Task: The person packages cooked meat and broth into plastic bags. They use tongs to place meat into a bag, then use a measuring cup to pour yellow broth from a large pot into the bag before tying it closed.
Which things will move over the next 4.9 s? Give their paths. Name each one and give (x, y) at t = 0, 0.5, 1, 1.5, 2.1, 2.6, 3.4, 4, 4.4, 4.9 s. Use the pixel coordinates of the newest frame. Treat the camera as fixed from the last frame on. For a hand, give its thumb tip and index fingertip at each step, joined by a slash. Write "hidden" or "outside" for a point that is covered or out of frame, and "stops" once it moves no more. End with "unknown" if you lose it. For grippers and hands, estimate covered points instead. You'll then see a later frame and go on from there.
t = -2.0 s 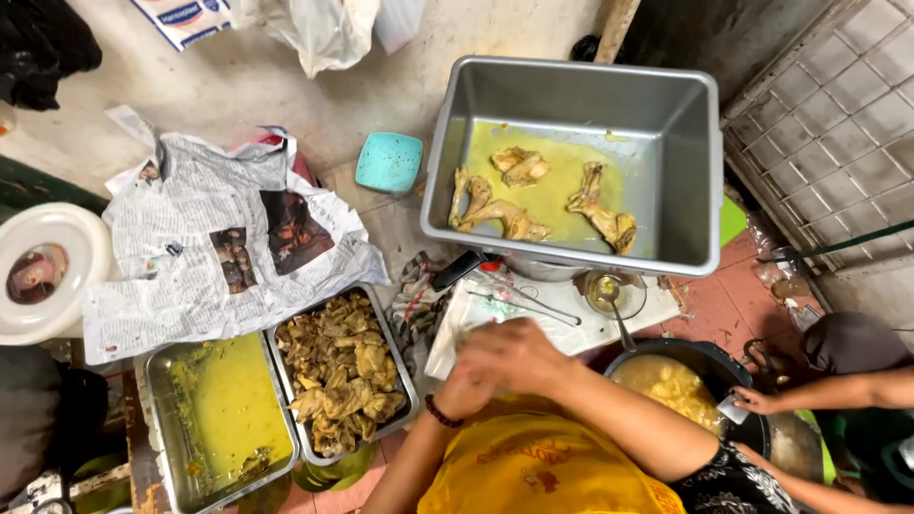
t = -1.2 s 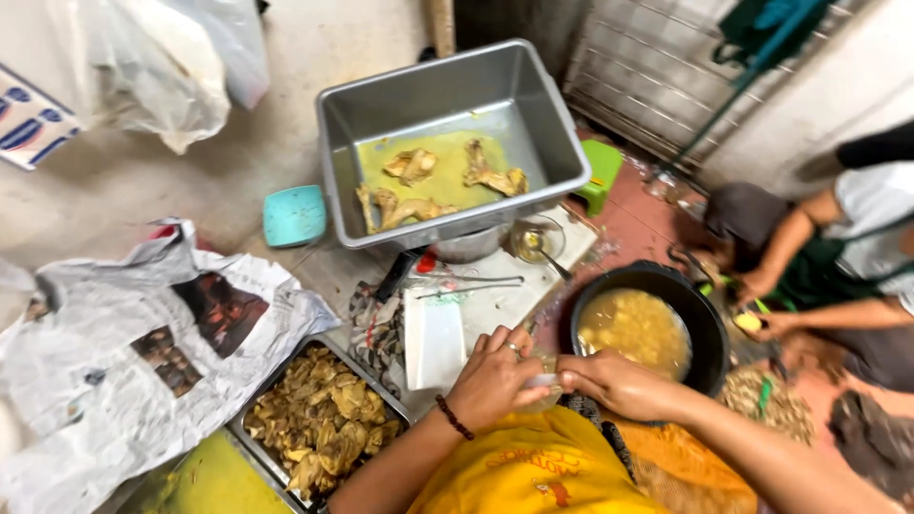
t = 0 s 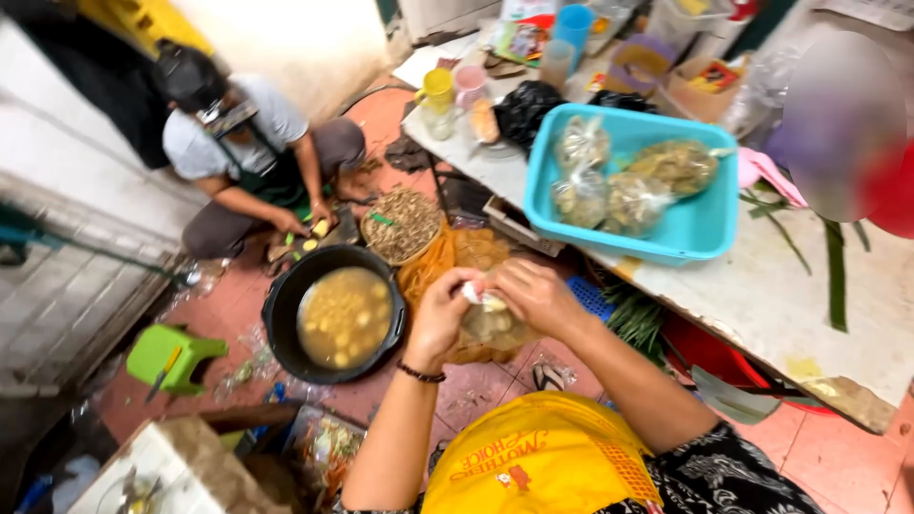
filled plastic bag of meat with twisted top: (488, 323) (688, 219) (707, 219) (718, 209) (720, 217) (731, 172) hidden hidden hidden hidden
left hand: (482, 288)/(484, 283) (665, 213)/(674, 208) (712, 218)/(708, 219) (720, 198)/(716, 198) (728, 195)/(726, 204) (627, 227)/(625, 218) (504, 500)/(500, 501) outside outside outside
right hand: (493, 295)/(492, 286) (696, 209)/(713, 202) (726, 212)/(732, 206) (734, 208)/(739, 202) (737, 208)/(744, 191) (753, 166)/(763, 162) (463, 431)/(452, 437) outside outside outside

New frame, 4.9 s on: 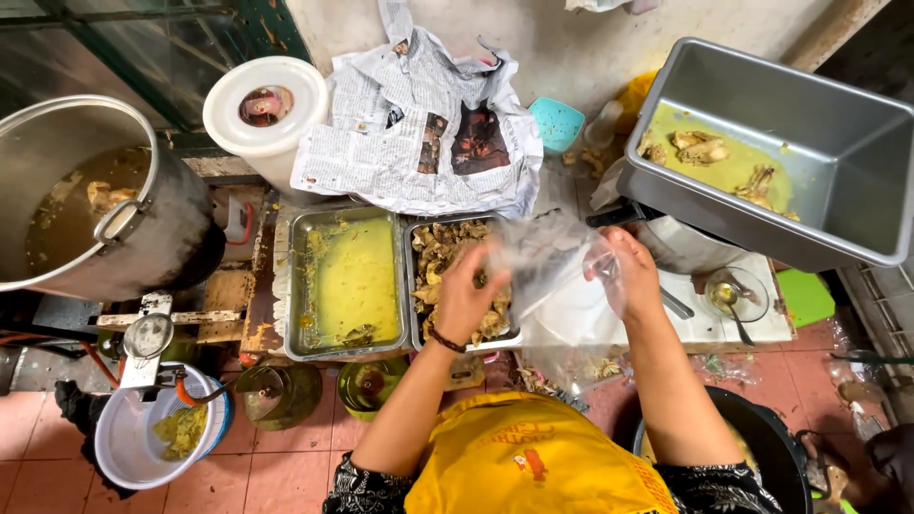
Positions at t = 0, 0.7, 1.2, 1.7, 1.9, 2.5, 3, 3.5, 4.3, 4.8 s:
clear plastic bag: (550, 264) (532, 343) (546, 326) (561, 326) (551, 343) (541, 379) (475, 392) (415, 362) (390, 349) (424, 321)
metal tongs: (671, 301) (671, 301) (671, 301) (671, 301) (671, 301) (671, 301) (624, 271) (581, 296) (498, 252) (441, 317)
small brown meat piece: hidden hidden hidden hidden hidden hidden hidden hidden (467, 248) (415, 319)
left hand: (508, 274)/(498, 245) (513, 331)/(494, 320) (498, 319)/(502, 313) (531, 329)/(532, 328) (521, 325)/(519, 317) (519, 365)/(522, 358) (445, 405)/(446, 388) (393, 382)/(384, 363) (359, 368)/(360, 347) (393, 333)/(394, 309)
right hand: (618, 234)/(598, 239) (570, 334)/(566, 322) (599, 310)/(581, 301) (583, 333)/(590, 304) (568, 353)/(567, 317) (559, 396)/(537, 366) (648, 296)/(652, 271) (597, 317)/(602, 295) (532, 259)/(520, 253) (486, 321)/(475, 308)

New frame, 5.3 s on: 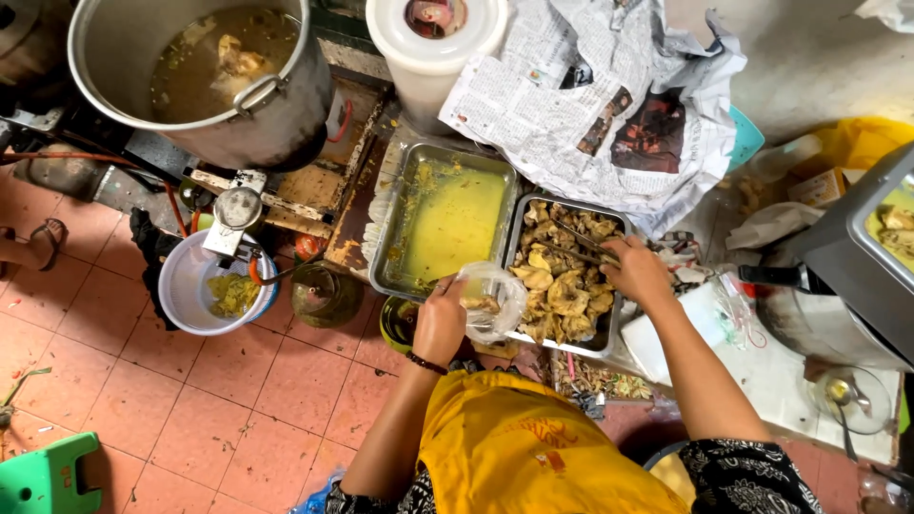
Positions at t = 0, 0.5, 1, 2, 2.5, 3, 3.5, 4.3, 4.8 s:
clear plastic bag: (490, 301) (515, 282) (662, 302) (718, 340) (716, 335) (725, 335) (723, 337) stops
metal tongs: (574, 243) (593, 270) (752, 318) outside outside outside outside outside outside
small brown meat piece: (481, 303) (510, 280) (664, 304) (716, 341) stops
long pale chicken leg piece: (885, 266) (885, 266) (885, 266) (885, 266) (885, 266) (885, 266) (885, 266) (885, 266) (887, 289)
left hand: (455, 305)/(464, 278) (479, 279)/(493, 253) (626, 304)/(652, 280) (687, 345)/(707, 319) (678, 341)/(698, 321) (694, 349)/(703, 320) (691, 352)/(706, 329) (687, 346)/(699, 326) (685, 343)/(697, 323)
right hand: (604, 270)/(607, 244) (624, 302)/(619, 289) (773, 364)/(758, 338) outside outside outside outside outside outside

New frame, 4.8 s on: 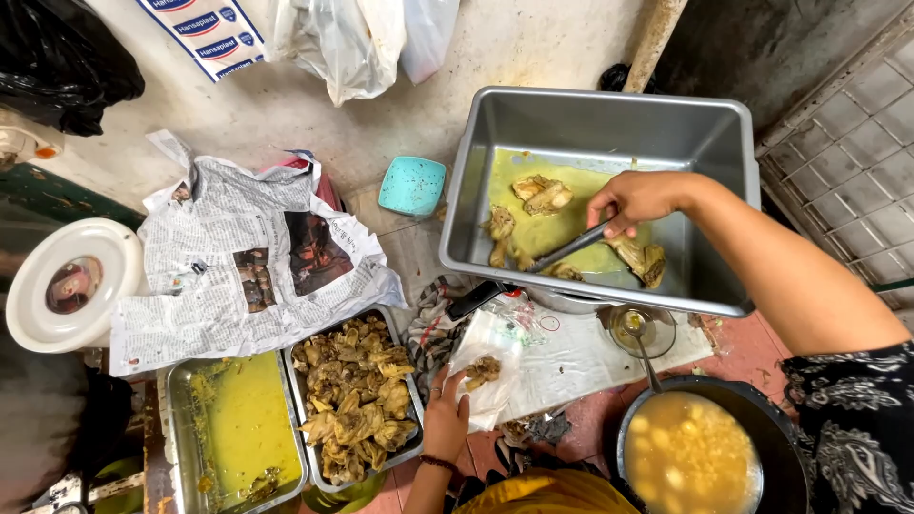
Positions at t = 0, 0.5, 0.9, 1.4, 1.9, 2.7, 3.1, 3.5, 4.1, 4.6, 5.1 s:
clear plastic bag: (487, 370) (484, 369) (471, 382) (511, 377) (511, 384) (500, 391) (507, 389) (515, 410) (504, 388) stops
metal tongs: (574, 246) (601, 226) (624, 339) (548, 370) (548, 381) (534, 391) (538, 389) (541, 394) (688, 267) (638, 230) (641, 222)
long pale chicken leg piece: (540, 264) (528, 232) (537, 335) (500, 380) (502, 389) (487, 399) (496, 407) (499, 400) (502, 391) (502, 386) (501, 383)
bent chicken leg piece with dark skin: (637, 257) (637, 257) (637, 257) (637, 257) (637, 257) (637, 257) (637, 257) (637, 257) (637, 257) (603, 257) (583, 258)
left hand: (464, 396)/(461, 372) (461, 386)/(457, 349) (452, 394)/(449, 349) (493, 391)/(494, 355) (493, 386)/(489, 360) (479, 392)/(476, 364) (485, 398)/(485, 367) (509, 416)/(520, 377) (482, 406)/(476, 359) (481, 400)/(465, 353) (477, 403)/(468, 352)
right hand: (607, 240)/(596, 235) (642, 241)/(635, 223) (643, 358)/(636, 334) (595, 374)/(574, 366) (581, 382)/(572, 372) (572, 403)/(566, 385) (578, 402)/(574, 387) (580, 400)/(559, 389) (737, 303)/(745, 269) (676, 232)/(671, 220) (686, 219)/(679, 208)

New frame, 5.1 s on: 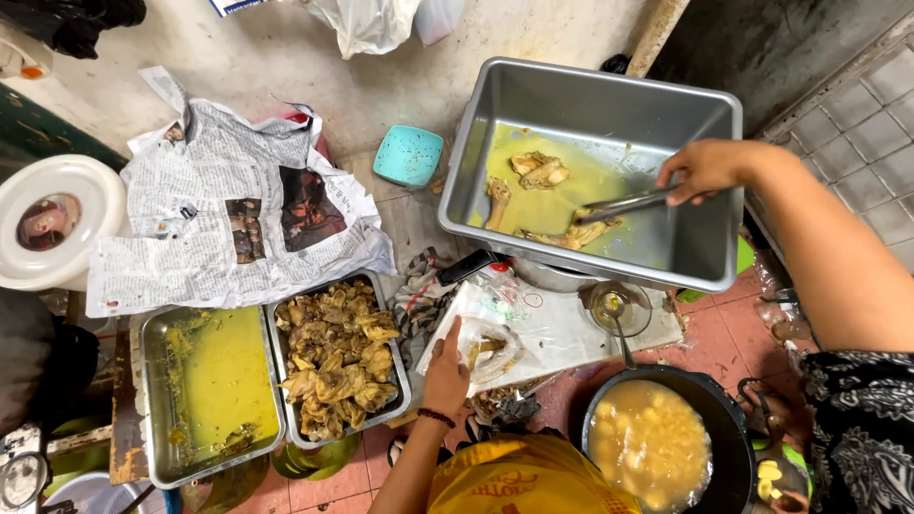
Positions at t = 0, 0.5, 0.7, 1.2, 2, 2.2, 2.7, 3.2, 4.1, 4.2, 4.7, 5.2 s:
clear plastic bag: (490, 350) (488, 352) (489, 353) (490, 354) (486, 349) (484, 350) (481, 348) (476, 368) (487, 362) (484, 360) (473, 369) (469, 376)
metal tongs: (628, 204) (647, 227) (641, 242) (608, 236) (556, 197) (588, 193) (556, 333) (523, 352) (510, 348) (536, 349) (579, 183) (591, 188)
bent chicken leg piece with dark skin: (571, 234) (562, 241) (549, 242) (530, 223) (527, 194) (543, 183) (503, 299) (471, 361) (477, 353) (478, 358) (470, 367) hidden
left hand: (459, 368)/(455, 318) (462, 360)/(455, 321) (462, 361)/(456, 322) (462, 359)/(455, 320) (459, 357)/(453, 317) (455, 356)/(449, 331) (459, 361)/(455, 321) (455, 381)/(456, 337) (456, 365)/(462, 324) (455, 365)/(456, 322) (453, 369)/(450, 332) (459, 388)/(441, 334)
right hand: (671, 203)/(665, 194) (695, 234)/(704, 225) (688, 250)/(693, 235) (651, 255)/(650, 226) (599, 209)/(596, 197) (617, 217)/(616, 206) (588, 360)/(583, 341) (546, 353)/(536, 342) (562, 352)/(558, 342) (599, 365)/(586, 348) (615, 196)/(611, 165) (633, 206)/(629, 185)

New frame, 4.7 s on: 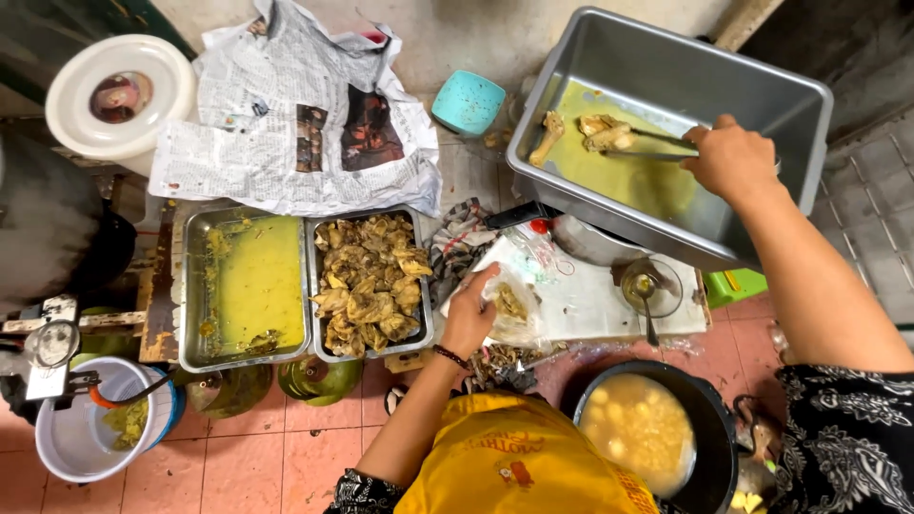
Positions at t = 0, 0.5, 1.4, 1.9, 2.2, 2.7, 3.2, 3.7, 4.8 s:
clear plastic bag: (510, 306) (513, 305) outside outside outside outside outside outside outside
metal tongs: (650, 146) (665, 150) (239, 471) outside outside outside outside outside outside
chunky folded chicken piece: (604, 134) (612, 117) (267, 480) outside outside outside outside outside outside
left hand: (490, 303)/(495, 266) (501, 314)/(493, 261) outside outside outside outside outside outside outside
right hand: (685, 163)/(688, 131) (706, 173)/(705, 152) (289, 478)/(272, 428) outside outside outside outside outside outside

